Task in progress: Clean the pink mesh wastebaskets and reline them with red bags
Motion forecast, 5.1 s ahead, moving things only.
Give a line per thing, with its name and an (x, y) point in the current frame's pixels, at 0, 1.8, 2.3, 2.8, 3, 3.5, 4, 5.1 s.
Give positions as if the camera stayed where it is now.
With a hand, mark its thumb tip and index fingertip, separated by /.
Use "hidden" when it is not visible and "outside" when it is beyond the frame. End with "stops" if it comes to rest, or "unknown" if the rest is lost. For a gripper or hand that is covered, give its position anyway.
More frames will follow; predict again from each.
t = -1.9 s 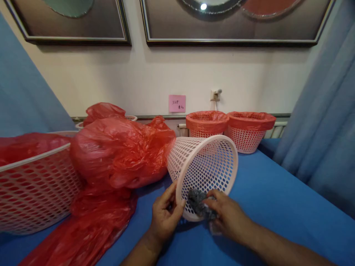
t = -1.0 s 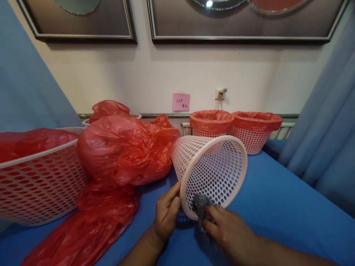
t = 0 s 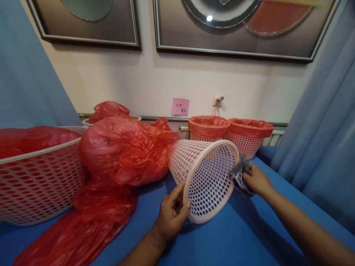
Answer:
pink mesh wastebasket: (204, 176) (203, 173) (203, 177) (202, 185) (202, 176) (202, 174) (201, 177) (203, 184)
gray cleaning cloth: (241, 174) (202, 221) (237, 180) (185, 165) (236, 146) (208, 221) (227, 160) (184, 153)
left hand: (190, 202)/(188, 180) (180, 209)/(194, 186) (191, 206)/(189, 183) (188, 203)/(188, 184) (189, 204)/(188, 182) (190, 204)/(189, 182) (189, 203)/(189, 182) (188, 200)/(189, 184)
right hand: (243, 172)/(241, 169) (198, 248)/(201, 250) (244, 197)/(235, 191) (204, 178)/(192, 169) (240, 152)/(238, 141) (211, 227)/(207, 213) (229, 151)/(233, 147) (202, 159)/(193, 158)

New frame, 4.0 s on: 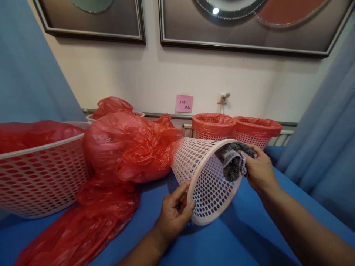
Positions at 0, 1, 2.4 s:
pink mesh wastebasket: (206, 176) (208, 183) (209, 171)
gray cleaning cloth: (234, 160) (190, 151) (198, 225)
right hand: (236, 150)/(240, 145) (210, 158)/(200, 156) (214, 248)/(206, 242)

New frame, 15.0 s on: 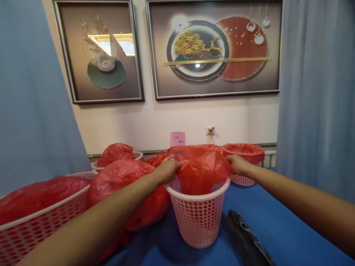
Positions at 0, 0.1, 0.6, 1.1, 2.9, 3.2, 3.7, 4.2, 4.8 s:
pink mesh wastebasket: (198, 211) (198, 211) (198, 211) (198, 211) (193, 227) (195, 222) (190, 220) stops
red plastic liner bag: (201, 170) (199, 173) (199, 175) (196, 172) (193, 199) (197, 189) (195, 196) (194, 193) (190, 197)
left hand: (184, 171)/(181, 171) (172, 176)/(169, 178) (172, 181)/(176, 183) (180, 177)/(182, 179) (209, 242)/(206, 236) (194, 221)/(196, 210) (165, 242)/(175, 244) unknown
right hand: (222, 166)/(222, 165) (226, 172)/(230, 174) (218, 173)/(218, 176) (212, 181)/(211, 183) (234, 208)/(223, 213) (243, 202)/(225, 198) (247, 215)/(238, 217) (241, 185)/(237, 187) (206, 157)/(204, 153)

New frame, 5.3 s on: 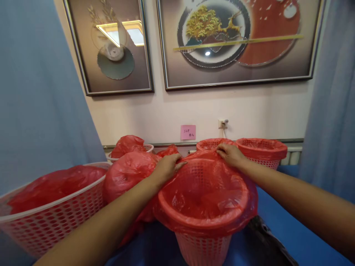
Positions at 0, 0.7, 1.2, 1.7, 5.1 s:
pink mesh wastebasket: (204, 218) (204, 218) (206, 216) (212, 219) (286, 159)
red plastic liner bag: (205, 195) (204, 201) (206, 205) (212, 210) (299, 139)
left hand: (184, 162)/(181, 165) (182, 161)/(180, 160) (186, 162)/(183, 174) (177, 176)/(181, 180) (195, 217)/(193, 215)
right hand: (218, 152)/(215, 155) (212, 159)/(215, 163) (212, 171)/(214, 173) (225, 170)/(224, 175) outside

